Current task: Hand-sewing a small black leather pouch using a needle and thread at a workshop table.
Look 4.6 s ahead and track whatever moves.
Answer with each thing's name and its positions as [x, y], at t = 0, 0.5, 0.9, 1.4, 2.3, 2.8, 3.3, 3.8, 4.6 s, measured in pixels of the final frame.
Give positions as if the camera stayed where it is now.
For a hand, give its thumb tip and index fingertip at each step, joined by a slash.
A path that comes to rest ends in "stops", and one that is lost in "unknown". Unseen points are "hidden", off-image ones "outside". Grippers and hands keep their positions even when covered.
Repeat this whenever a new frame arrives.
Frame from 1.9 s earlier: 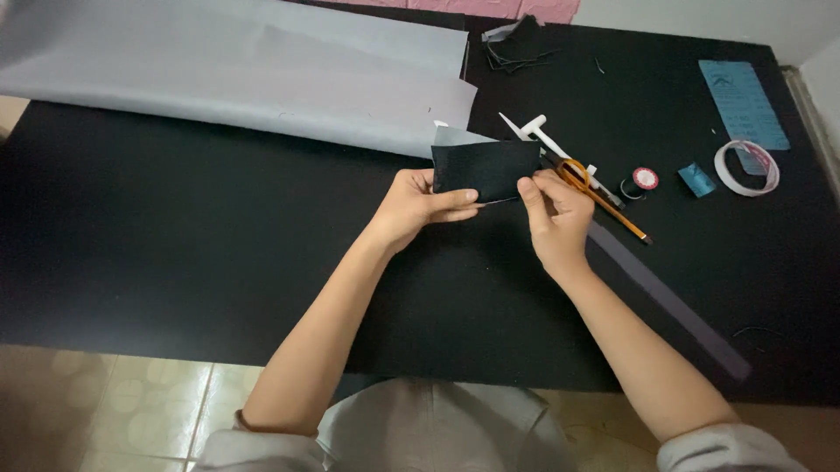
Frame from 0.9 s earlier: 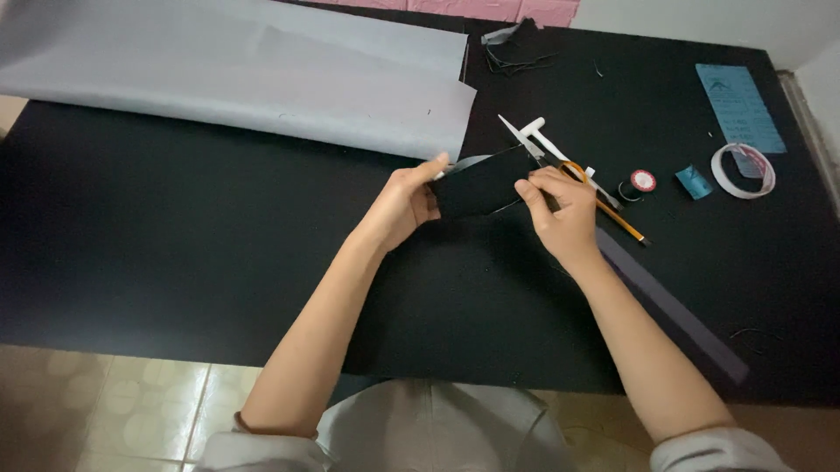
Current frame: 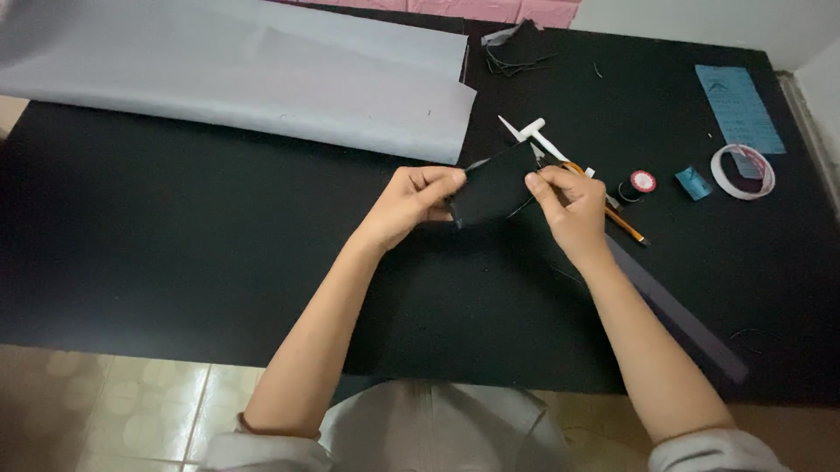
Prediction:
small black leather pouch: [493, 185] [494, 183] [492, 178] [490, 174] [485, 187] [492, 192] [490, 198] [489, 213] [487, 219]
left hand: [465, 178]/[476, 175] [460, 171]/[456, 163] [440, 154]/[451, 160] [473, 197]/[468, 193] [454, 180]/[456, 178] [473, 187]/[479, 170] [481, 195]/[479, 169] [481, 209]/[482, 185] [475, 219]/[485, 178]
right hand: [527, 173]/[526, 196] [530, 171]/[529, 193] [529, 170]/[527, 189] [522, 174]/[522, 190] [518, 172]/[509, 168] [512, 188]/[517, 178] [511, 185]/[509, 180] [498, 196]/[500, 179] [496, 212]/[499, 216]

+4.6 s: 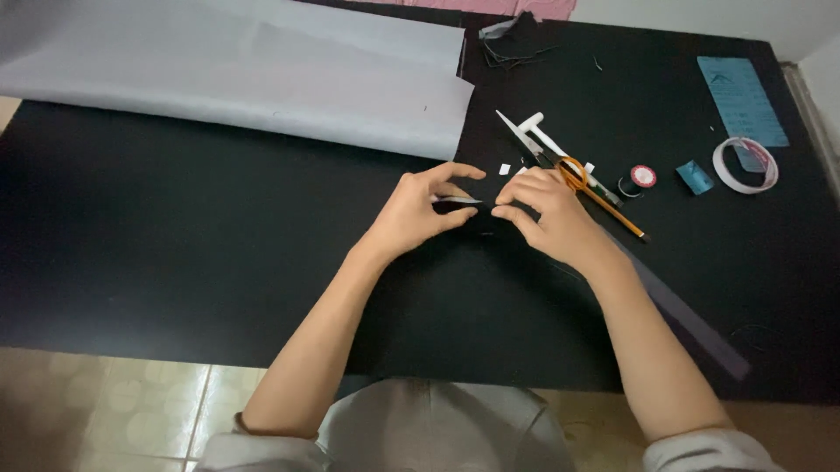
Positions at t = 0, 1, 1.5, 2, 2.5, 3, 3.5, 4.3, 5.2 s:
small black leather pouch: [484, 216] [487, 206] [471, 181] [486, 164] [496, 147] [506, 139] [481, 172] [488, 173] [490, 208]
left hand: [473, 216]/[482, 175] [479, 220]/[474, 206] [486, 208]/[480, 193] [449, 158]/[456, 159] [503, 211]/[491, 154] [503, 205]/[474, 176] [503, 212]/[496, 204] [509, 221]/[501, 206] [468, 197]/[491, 164]
right hand: [494, 209]/[497, 213] [501, 193]/[508, 200] [506, 181]/[510, 200] [524, 168]/[523, 184] [533, 165]/[526, 186] [541, 162]/[531, 188] [516, 175]/[520, 194] [531, 177]/[532, 199] [536, 165]/[517, 152]

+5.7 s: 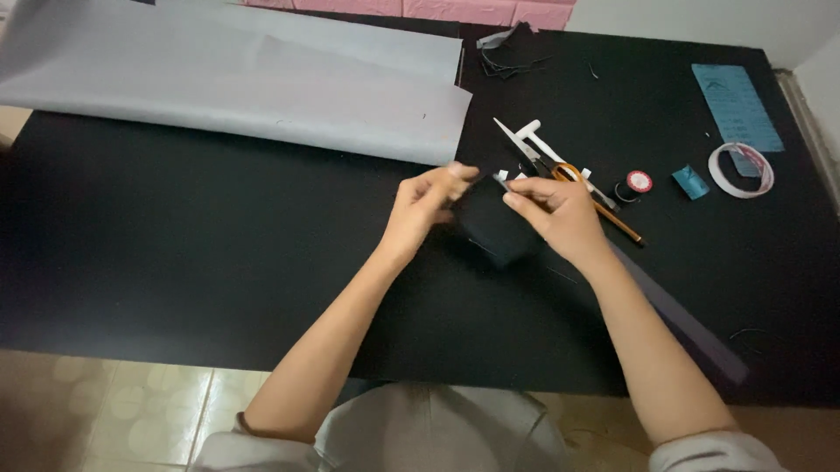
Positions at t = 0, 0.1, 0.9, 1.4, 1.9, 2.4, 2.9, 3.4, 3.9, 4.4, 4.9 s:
small black leather pouch: [496, 219] [493, 227] [495, 230] [497, 237] [483, 205] [428, 185] [432, 199] stops
left hand: [461, 171]/[473, 173] [489, 205]/[486, 191] [483, 209]/[488, 201] [481, 214]/[487, 203] [461, 184]/[464, 179] [409, 157]/[404, 149] [415, 159]/[418, 140] [417, 160]/[425, 143] [426, 160]/[434, 143] [428, 164]/[438, 145] [436, 157]/[446, 134]
right hand: [507, 197]/[502, 189] [494, 204]/[487, 196] [497, 208]/[495, 198] [502, 211]/[490, 213] [559, 158]/[537, 164] [564, 256]/[561, 247] [597, 295]/[590, 276] [572, 278]/[583, 285] [574, 262]/[583, 272] [640, 34]/[640, 43] [466, 149]/[467, 150]

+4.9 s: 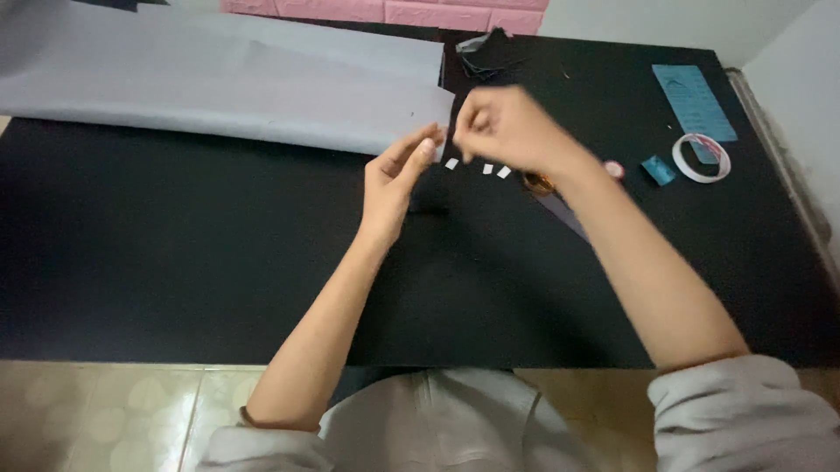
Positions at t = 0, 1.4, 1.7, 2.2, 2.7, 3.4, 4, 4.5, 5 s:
sewing needle: hidden [325, 136] [327, 133] [302, 134] [296, 133] [308, 133] [317, 143] [315, 139] [333, 136]
black thread: hidden [412, 148] [416, 145] [408, 148] [407, 145] [518, 199] [567, 156] [591, 103] [545, 102]
left hand: [429, 147]/[437, 126] [309, 124]/[328, 132] [313, 126]/[330, 131] [290, 132]/[308, 138] [288, 135]/[301, 141] [298, 134]/[315, 144] [308, 142]/[322, 151] [309, 139]/[321, 149] [326, 135]/[337, 145]
right hand: [455, 140]/[457, 141] [498, 159]/[495, 156] [507, 154]/[503, 153] [516, 154]/[513, 155] [526, 151]/[522, 154] [750, 270]/[764, 265] outside/[836, 170] unknown

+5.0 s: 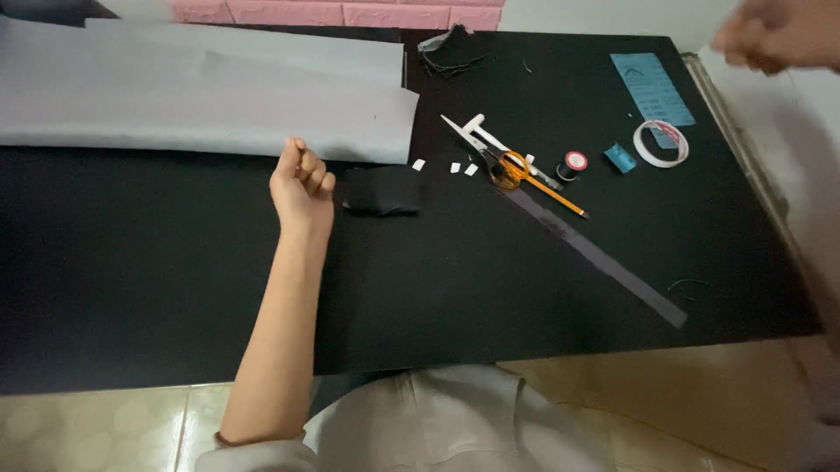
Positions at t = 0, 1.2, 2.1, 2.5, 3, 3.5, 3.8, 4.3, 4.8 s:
sewing needle: [295, 140] [268, 125] [373, 203] [412, 232] stops
black thread: [505, 94] [360, 150] hidden hidden [419, 152] [434, 175] [434, 188] [424, 185] [422, 179]
left hand: [289, 139]/[301, 149] [262, 128]/[284, 139] [404, 187]/[401, 194] [417, 213]/[415, 208] [410, 165]/[411, 143] [426, 188]/[428, 194] [428, 195]/[430, 200] [425, 176]/[431, 187] [418, 180]/[422, 178]
right hand: [717, 57]/[732, 80] [449, 156]/[445, 159] [467, 153]/[462, 149] [440, 157]/[441, 164] [422, 148]/[421, 149] [444, 163]/[437, 142] [430, 176]/[432, 174] [419, 189]/[425, 187] [426, 187]/[424, 184]

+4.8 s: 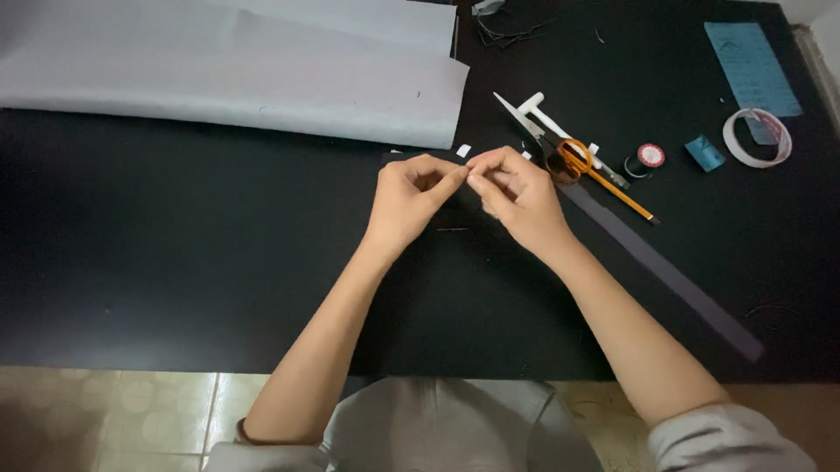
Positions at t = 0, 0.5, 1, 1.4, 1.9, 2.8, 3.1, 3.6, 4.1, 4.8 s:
left hand: [464, 171]/[468, 169] [469, 173]/[472, 166] [472, 176]/[477, 165] [470, 174]/[474, 166] [470, 171]/[471, 156] [480, 183]/[483, 176] [479, 177]/[483, 170] [473, 178]/[472, 170] [469, 171]/[463, 151] [458, 155]/[453, 135]
right hand: [472, 180]/[470, 177] [480, 171]/[477, 166] [479, 167]/[480, 163] [482, 168]/[475, 163] [481, 177]/[473, 181] [485, 187]/[481, 190] [489, 181]/[482, 181] [488, 170]/[487, 169] [494, 164]/[492, 168] [504, 157]/[503, 162]

